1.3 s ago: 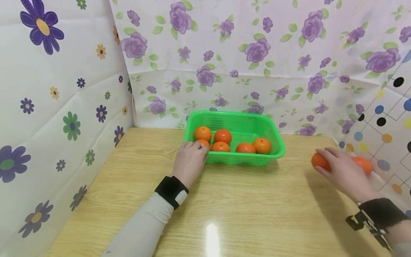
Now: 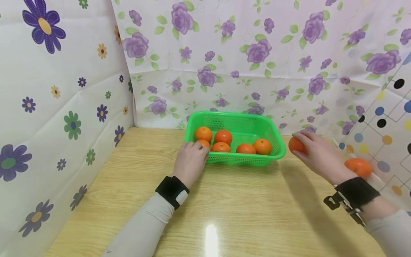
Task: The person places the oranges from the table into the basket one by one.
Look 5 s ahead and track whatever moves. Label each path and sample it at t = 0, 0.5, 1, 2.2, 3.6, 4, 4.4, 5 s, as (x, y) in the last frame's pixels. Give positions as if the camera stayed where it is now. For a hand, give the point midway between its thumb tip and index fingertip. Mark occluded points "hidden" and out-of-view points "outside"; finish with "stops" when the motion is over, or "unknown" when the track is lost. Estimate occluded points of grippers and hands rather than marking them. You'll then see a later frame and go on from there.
small orange: (299, 146) (286, 140) (275, 135) (254, 131) (243, 133) (242, 134) (241, 136) (241, 138)
right hand: (288, 144) (276, 138) (266, 136) (245, 130) (235, 129) (233, 132) stops

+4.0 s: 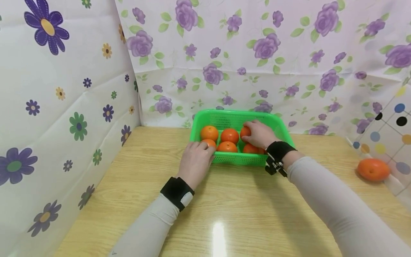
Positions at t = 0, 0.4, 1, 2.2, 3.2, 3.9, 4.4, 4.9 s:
right hand: (239, 131) (239, 133) (239, 134) (241, 132) (243, 131) (253, 134) (260, 135) (269, 136)

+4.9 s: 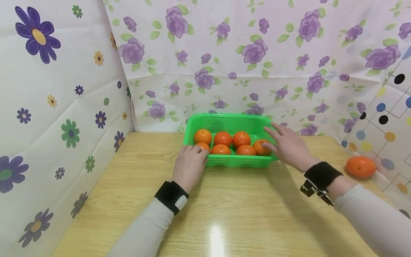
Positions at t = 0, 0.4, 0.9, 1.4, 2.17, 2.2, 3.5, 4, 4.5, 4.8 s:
right hand: (260, 137) (270, 137) (277, 136) (286, 137) (299, 139) (300, 139) (334, 142) (340, 147) (341, 152) (340, 152)

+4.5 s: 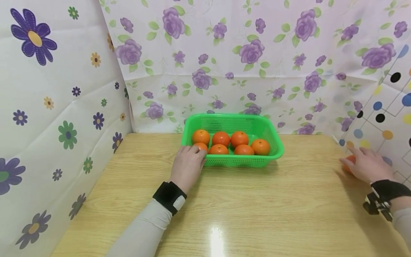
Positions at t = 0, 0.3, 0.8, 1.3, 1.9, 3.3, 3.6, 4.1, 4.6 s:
orange: (356, 165) (356, 165) (356, 165) (356, 165) (356, 165) (345, 159) (342, 158) (333, 153) (318, 147)
right hand: (338, 151) (338, 151) (337, 154) (342, 159) (342, 160) (330, 155) (327, 154) (319, 151) (307, 144)

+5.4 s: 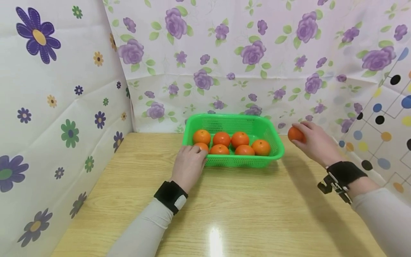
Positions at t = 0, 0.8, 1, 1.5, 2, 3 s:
orange: (297, 135) (268, 127) (266, 127) (260, 130) (259, 131) (255, 139)
right hand: (287, 133) (260, 127) (257, 128) (251, 129) (251, 130) (247, 136)

